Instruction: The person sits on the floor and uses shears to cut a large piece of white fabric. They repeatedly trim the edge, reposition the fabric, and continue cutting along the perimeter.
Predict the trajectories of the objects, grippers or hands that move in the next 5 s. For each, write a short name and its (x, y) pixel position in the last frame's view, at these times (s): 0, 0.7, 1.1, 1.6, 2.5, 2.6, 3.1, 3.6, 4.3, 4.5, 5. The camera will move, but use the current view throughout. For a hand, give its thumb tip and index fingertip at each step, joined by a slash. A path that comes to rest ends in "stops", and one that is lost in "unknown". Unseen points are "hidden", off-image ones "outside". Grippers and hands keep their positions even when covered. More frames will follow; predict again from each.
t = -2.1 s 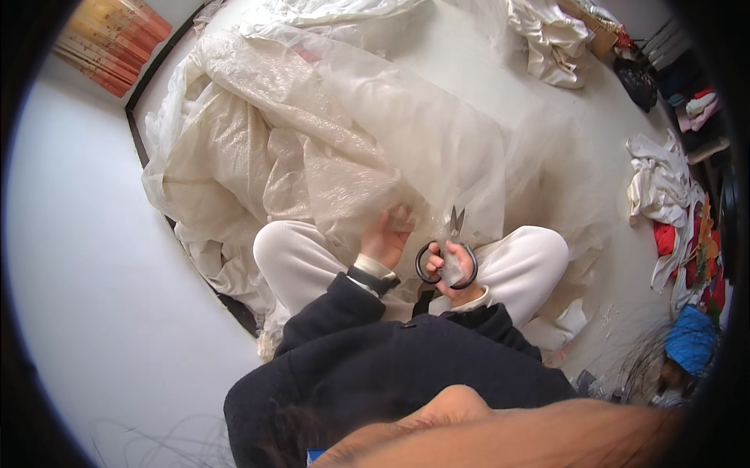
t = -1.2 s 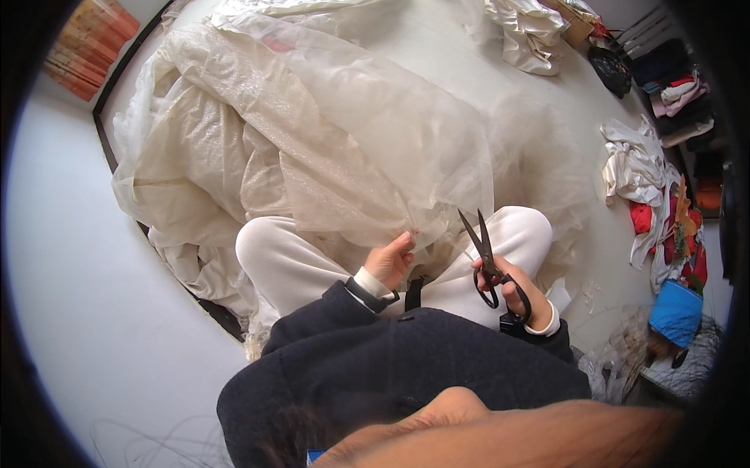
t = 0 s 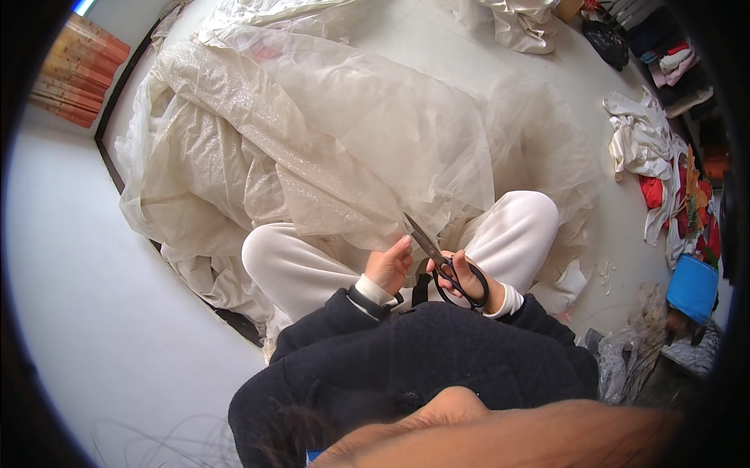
black-handled shears: (438, 259) (441, 251) (450, 250) (447, 260) (441, 245) (446, 245) (454, 252) (472, 247) (460, 242) (453, 240) (455, 246)
large shimmery sheer white fabric: (322, 150) (322, 146) (323, 147) (320, 151) (311, 152) (312, 154) (313, 156) (309, 155) (296, 167) stops
left hand: (406, 241)/(403, 236) (419, 238)/(422, 238) (416, 238)/(419, 234) (412, 235)/(415, 240) (421, 248)/(427, 243) (420, 248)/(424, 241) (425, 259)/(431, 252) (416, 255)/(414, 255) (420, 252)/(424, 235) (422, 252)/(427, 238) (405, 241)/(412, 229)
right hand: (465, 253)/(430, 271) (476, 237)/(429, 264) (485, 241)/(436, 263) (478, 250)/(434, 270) (482, 229)/(433, 257) (487, 231)/(437, 258) (495, 230)/(444, 263) (519, 225)/(462, 257) (503, 222)/(453, 255) (497, 214)/(448, 253) (489, 222)/(449, 258)

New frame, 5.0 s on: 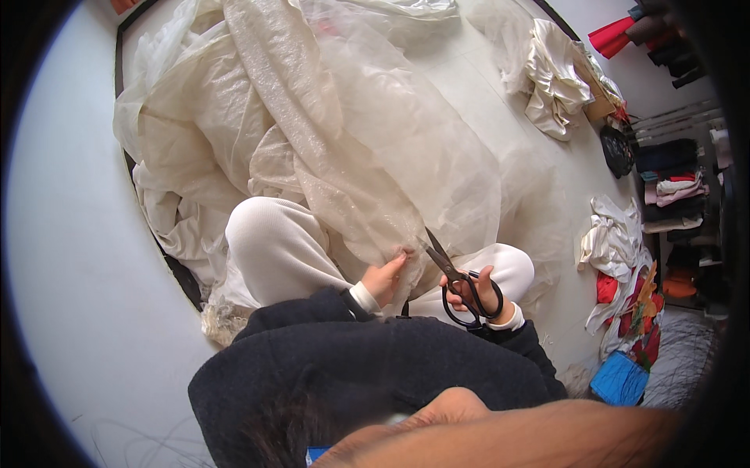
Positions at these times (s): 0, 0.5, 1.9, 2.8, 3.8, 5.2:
black-handled shears: (454, 276) (443, 261) (442, 222) (429, 204) (431, 171) (411, 156)
large shimmery sheer white fabric: (328, 146) (330, 144) (343, 135) (329, 126) (331, 129) (324, 119)
left hand: (403, 256)/(410, 248) (405, 252)/(415, 260) (414, 267)/(410, 278) (412, 261)/(411, 273) (423, 273)/(418, 284) (419, 277)/(420, 286)
right hand: (493, 265)/(441, 285) (482, 250)/(427, 269) (486, 208)/(426, 233) (480, 190)/(417, 212) (481, 156)/(416, 178) (454, 132)/(394, 164)

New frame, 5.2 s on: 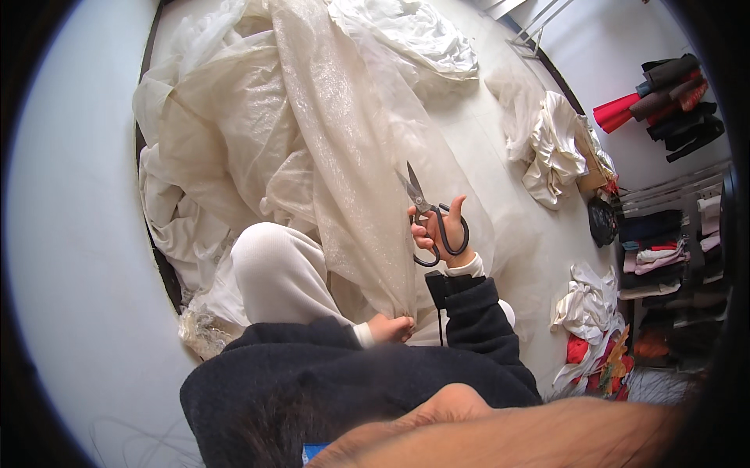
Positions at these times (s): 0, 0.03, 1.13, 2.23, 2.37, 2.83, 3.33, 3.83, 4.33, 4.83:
black-handled shears: (425, 208) (425, 208) (431, 170) (415, 167) (416, 161) (417, 130) (418, 135) (409, 117) (409, 121) (413, 128)
left hand: (413, 319)/(413, 327) (413, 318)/(413, 327) (412, 323)/(411, 331) (412, 328)/(411, 339) (411, 330)/(409, 340) stops
right hand: (468, 194)/(409, 213) (468, 194)/(409, 213) (475, 157)/(416, 175) (459, 153)/(401, 173) (459, 147)/(402, 166) (455, 112)/(402, 134) (458, 121)/(403, 141) (446, 101)/(396, 123) (446, 106)/(396, 126) (452, 116)/(399, 131)

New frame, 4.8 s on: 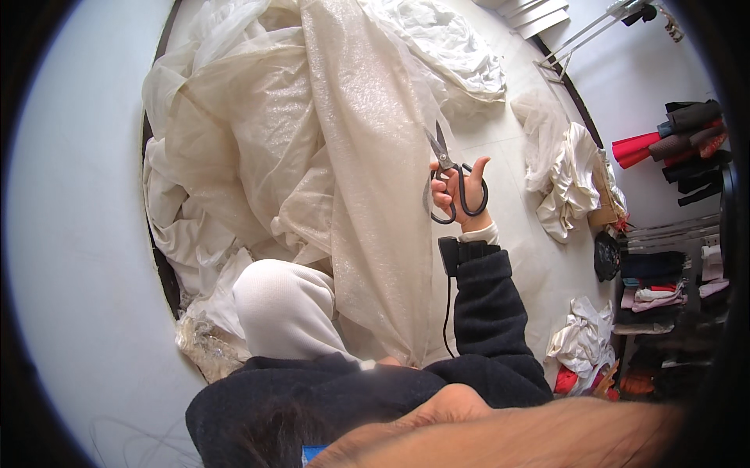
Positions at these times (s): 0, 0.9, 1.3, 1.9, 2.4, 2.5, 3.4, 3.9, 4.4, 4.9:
black-handled shears: (448, 165) (435, 94) (428, 97) (428, 91) (433, 65) (432, 63) (475, 114) (449, 341) (424, 324) (421, 329)
large shimmery sheer white fabric: hidden hidden hidden hidden hidden hidden (383, 109) (364, 192) (354, 182) (353, 178)
right hand: (491, 157)/(432, 166) (469, 76)/(422, 99) (465, 84)/(414, 102) (465, 78)/(415, 93) (464, 51)/(421, 68) (458, 48)/(419, 68) (458, 125)/(449, 118) (433, 347)/(432, 336) (408, 329)/(409, 317) (419, 335)/(410, 337)

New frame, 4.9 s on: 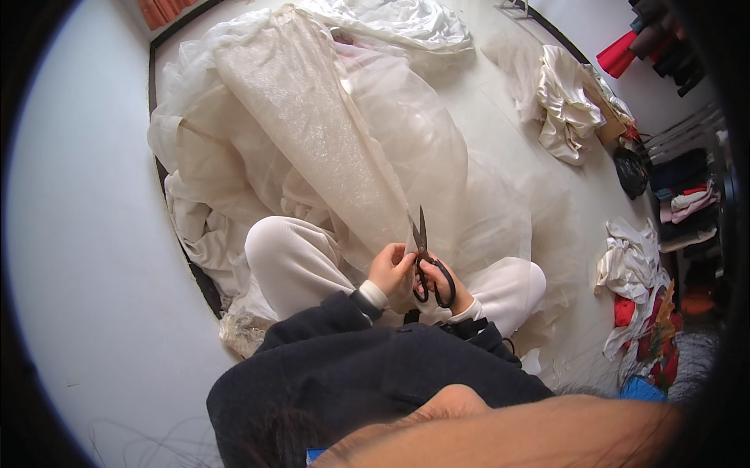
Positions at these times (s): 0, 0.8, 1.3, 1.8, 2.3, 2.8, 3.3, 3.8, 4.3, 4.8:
black-handled shears: (424, 256) (424, 235) (418, 202) (412, 171) (408, 157) (403, 122) (392, 95) (382, 70) (383, 112) (393, 103)
large shimmery sheer white fabric: (322, 138) (317, 139) (319, 139) (320, 134) (322, 135) (327, 130) (327, 125) (324, 120) (313, 129) (317, 116)
left hand: (415, 256)/(406, 248) (411, 275)/(408, 275) (411, 283)/(409, 281) (411, 291)/(410, 287) (414, 295)/(416, 292) (420, 309)/(417, 308) (423, 311)/(423, 316) (424, 309)/(423, 313) (425, 309)/(425, 311) (425, 298)/(422, 295)
right hand: (423, 262)/(417, 267) (448, 224)/(412, 237) (443, 184)/(407, 205) (437, 151)/(401, 177) (435, 136)/(397, 163) (428, 99)/(393, 128) (415, 70)/(384, 101) (398, 46)/(374, 78) (368, 114)/(380, 111) (376, 128)/(383, 110)

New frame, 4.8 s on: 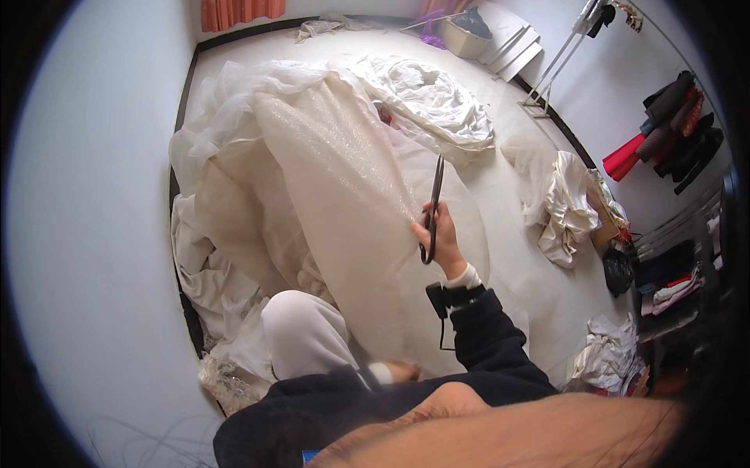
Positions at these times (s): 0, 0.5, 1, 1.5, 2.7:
black-handled shears: (434, 208) (422, 356) (399, 357) (417, 348) (413, 348)
large shimmery sheer white fabric: (357, 199) (347, 221) (336, 213) stops
left hand: (420, 385)/(417, 382) (409, 322)/(397, 310) (376, 313)/(371, 305) (382, 320)/(379, 312) (389, 339)/(395, 324)
right hand: (412, 228)/(423, 212) (406, 363)/(418, 349) (388, 361)/(402, 348) (396, 355)/(409, 345) (435, 343)/(401, 349)

